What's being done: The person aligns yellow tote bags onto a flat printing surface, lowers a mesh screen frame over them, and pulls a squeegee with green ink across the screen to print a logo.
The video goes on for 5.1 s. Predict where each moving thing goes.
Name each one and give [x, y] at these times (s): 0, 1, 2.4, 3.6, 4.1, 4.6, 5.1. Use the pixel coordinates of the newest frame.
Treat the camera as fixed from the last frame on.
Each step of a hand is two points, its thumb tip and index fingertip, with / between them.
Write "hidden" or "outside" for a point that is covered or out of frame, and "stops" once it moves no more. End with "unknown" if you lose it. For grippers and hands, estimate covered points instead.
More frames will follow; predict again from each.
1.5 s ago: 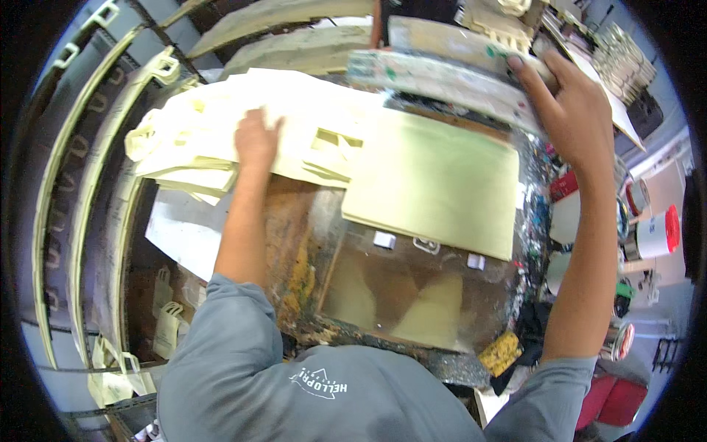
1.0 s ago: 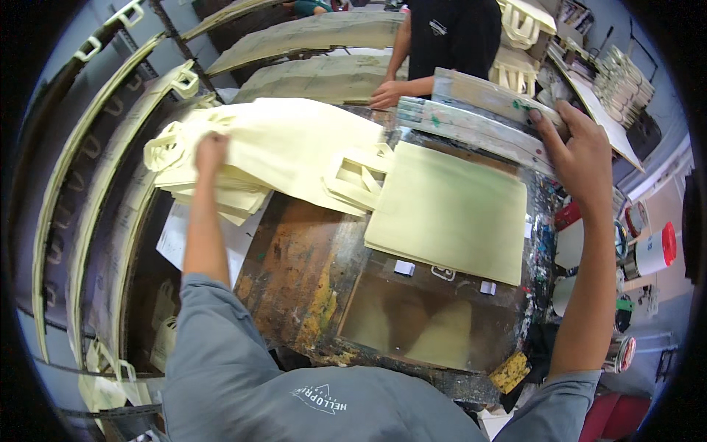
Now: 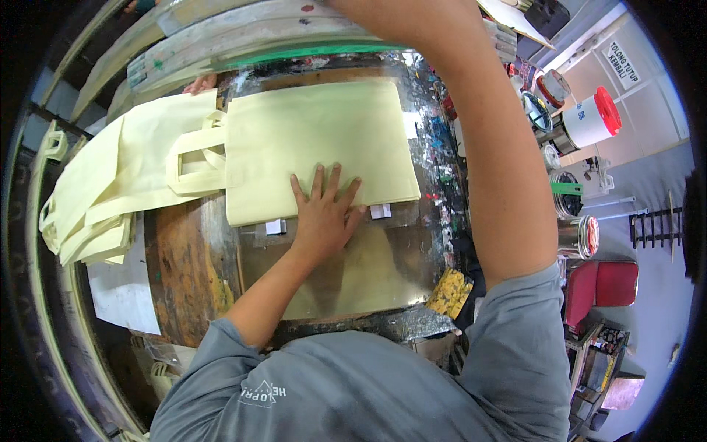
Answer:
wooden squeegee: [249, 7] hidden outside hidden [266, 60] [322, 192] [308, 72]
mesh screen frame with green ink: [298, 39] [291, 46] [304, 45] hidden [294, 110] [333, 138] [332, 150]
yellow tote bag: [320, 149] [321, 153] [314, 139] [328, 155] [206, 152] stops
left hand: [359, 208]/[357, 178] [299, 109]/[283, 84] [407, 203]/[415, 187] [342, 123]/[329, 78] [236, 157]/[202, 120] [292, 245]/[240, 205] [281, 250]/[229, 206]
right hand: outside outside outside/[372, 4] unknown

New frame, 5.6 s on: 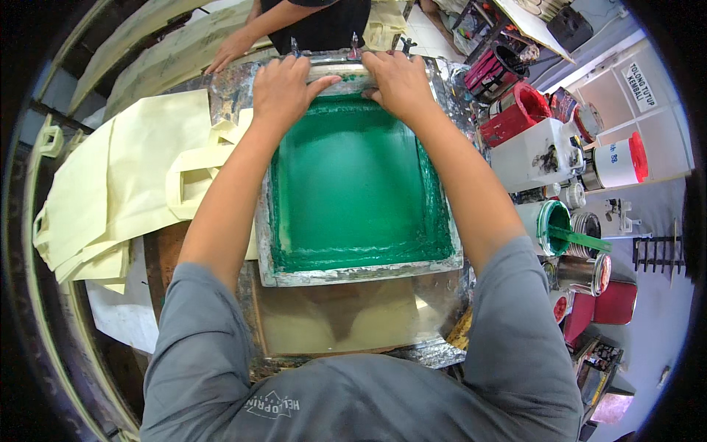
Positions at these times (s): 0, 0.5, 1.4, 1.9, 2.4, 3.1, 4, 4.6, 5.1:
wooden squeegee: [342, 80] [342, 119] [354, 253] [342, 39] [363, 23] [345, 20] [347, 232] [334, 82] [341, 93]
mesh screen frame with green ink: [356, 177] [356, 177] [353, 169] [341, 115] [377, 101] [387, 108] [355, 152] [352, 175] [355, 175]
yellow tote bag: [204, 177] [204, 177] [204, 177] [342, 181] [281, 167] [115, 275] stops
yellow tote bag: hidden hidden hidden hidden [430, 248] [355, 187] [215, 189] stops
left hand: [335, 81]/[300, 76] [338, 127]/[301, 123] [277, 280]/[238, 244] [251, 226]/[239, 232] [126, 149]/[124, 154] [406, 277]/[392, 216] [299, 270]/[250, 234] [294, 262]/[228, 209] [335, 102]/[298, 96]
right hand: [370, 90]/[369, 63] [382, 132]/[375, 106] [376, 274]/[405, 231] [384, 51]/[462, 45] [375, 24]/[453, 16] outside/[476, 47] [382, 239]/[384, 208] [373, 96]/[372, 63] [379, 109]/[376, 83]

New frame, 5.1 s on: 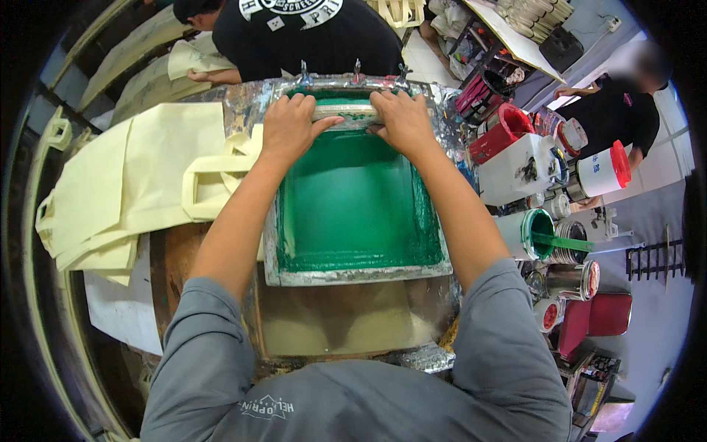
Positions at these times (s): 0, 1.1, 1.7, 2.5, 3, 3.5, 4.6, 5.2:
wooden squeegee: [346, 113] [355, 236] [352, 77] [346, 34] [352, 157] [355, 216] [345, 110] [349, 200]
mesh screen frame with green ink: [356, 188] [358, 167] [346, 127] [323, 84] [341, 97] [351, 176] [357, 187] [357, 187]
yellow tote bag: [219, 182] [219, 182] [340, 201] [130, 226] [130, 226] [130, 226] [130, 226] hidden
yellow tote bag: hidden hidden hidden [348, 186] [347, 198] [236, 196] stops
left hand: [340, 121]/[307, 114] [285, 257]/[249, 223] [249, 218]/[242, 225] [317, 256]/[305, 205] [388, 270]/[353, 212] [310, 278]/[261, 233] [333, 114]/[300, 107] [336, 209]/[300, 200]
right hand: [378, 129]/[377, 105] [376, 252]/[405, 216] [391, 80]/[450, 81] [369, 14]/[442, 58] [380, 29]/[429, 63] [389, 237]/[398, 208] [368, 120]/[369, 94] [382, 212]/[382, 186]

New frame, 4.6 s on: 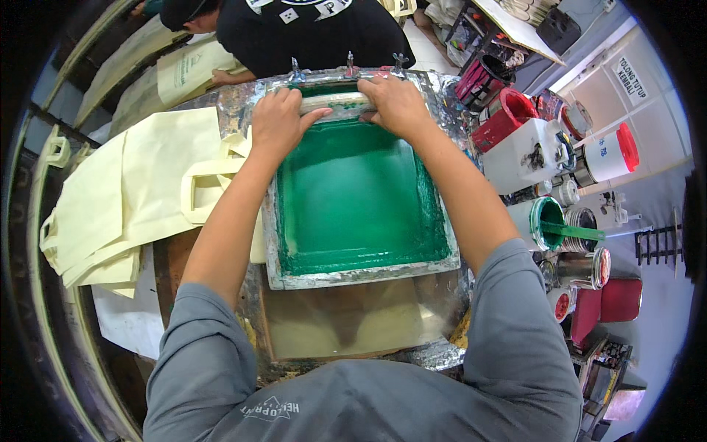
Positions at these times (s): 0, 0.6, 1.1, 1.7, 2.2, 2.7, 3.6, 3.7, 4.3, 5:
wooden squeegee: [340, 105] [350, 198] [355, 246] [351, 49] [360, 35] [335, 26] [363, 196] [360, 198] [337, 112] [341, 109]
mesh screen frame with green ink: [356, 186] [356, 186] [356, 184] [345, 141] [358, 118] [355, 110] [355, 166] [352, 167] [354, 174] [354, 188]
yellow tote bag: [215, 186] [215, 186] [215, 186] [344, 183] [288, 157] [119, 116] [119, 116] [119, 116] [119, 116] hidden
yellow tote bag: hidden hidden hidden hidden [361, 256] [349, 194] [238, 189] stops
left hand: [328, 110]/[294, 105] [337, 208]/[299, 201] [306, 285]/[264, 248] [263, 231]/[242, 230] [155, 143]/[153, 149] [391, 283]/[372, 226] [313, 273]/[270, 235] [315, 275]/[269, 236] [314, 287]/[264, 246] [340, 117]/[303, 113]
right hand: [365, 114]/[365, 87] [385, 208]/[383, 182] [391, 252]/[384, 233] [367, 66]/[431, 37] [369, 42]/[428, 21] [343, 10]/[411, 28] [402, 221]/[405, 186] [402, 226]/[404, 192] [370, 124]/[366, 99] [370, 123]/[366, 99]

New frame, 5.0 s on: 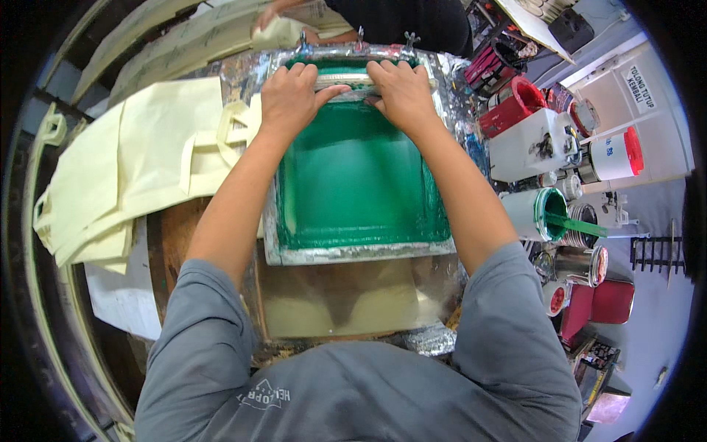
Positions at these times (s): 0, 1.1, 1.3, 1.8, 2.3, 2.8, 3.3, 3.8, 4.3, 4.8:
wooden squeegee: [347, 83] [361, 168] [349, 68] [346, 42] [346, 23] outside [348, 108] [355, 169] [349, 105] [345, 54]
mesh screen frame with green ink: [356, 164] [363, 119] [358, 116] [343, 89] [354, 76] [356, 39] [368, 43] [356, 140] [359, 156] [355, 154]
yellow tote bag: [230, 138] [230, 138] [230, 138] [341, 179] [149, 203] [111, 221] stops
yellow tote bag: hidden hidden hidden hidden [358, 167] [358, 167] [352, 170] [239, 177] stops
left hand: [346, 90]/[307, 85] [275, 212]/[235, 174] [265, 196]/[231, 181] [242, 164]/[237, 165] [41, 186]/[42, 182] [263, 214]/[236, 162] [386, 258]/[371, 203] [310, 252]/[261, 206] [314, 266]/[262, 217] [344, 70]/[310, 36]
right hand: [375, 99]/[373, 74] [387, 195]/[427, 161] [391, 82]/[453, 77] [397, 47]/[459, 61] [391, 22]/[457, 41] outside/[450, 15] outside/[449, 11] [396, 193]/[401, 155] [379, 123]/[382, 102] [374, 69]/[371, 43]

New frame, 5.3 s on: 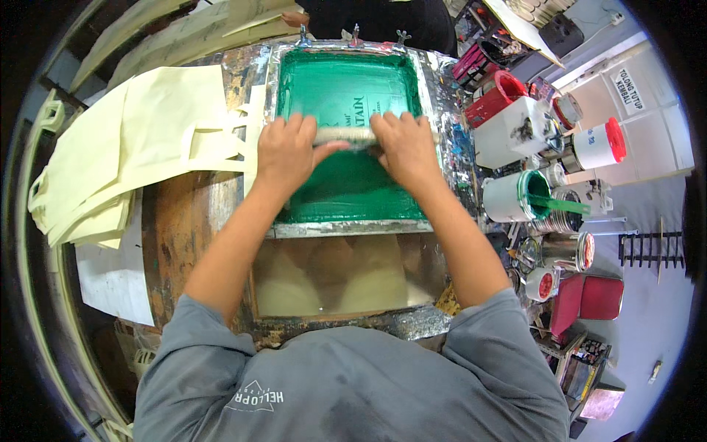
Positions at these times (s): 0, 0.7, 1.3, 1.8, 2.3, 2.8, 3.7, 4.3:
wooden squeegee: [347, 137] [350, 195] outside [364, 7] outside outside [349, 129] [343, 78]
mesh screen frame with green ink: [351, 138] [350, 129] [325, 38] [330, 54] [324, 38] [368, 43] [346, 131] [352, 141]
yellow tote bag: [252, 133] [252, 133] [347, 133] [173, 114] [107, 134] stops
yellow tote bag: [171, 119] [171, 119] [171, 119] [170, 121] [168, 122] [334, 128] [246, 143] [246, 143]
left hand: [341, 148]/[308, 138] [289, 232]/[254, 195] [277, 173]/[262, 162] [59, 138]/[61, 131] [191, 173]/[196, 131] [384, 214]/[375, 164] [300, 216]/[261, 172] [302, 245]/[257, 197]
right hand: [383, 152]/[377, 126] [366, 211]/[391, 185] outside/[458, 15] [413, 9]/[461, 22] outside/[451, 14] outside/[438, 23] [387, 153]/[399, 116] [364, 94]/[369, 73]

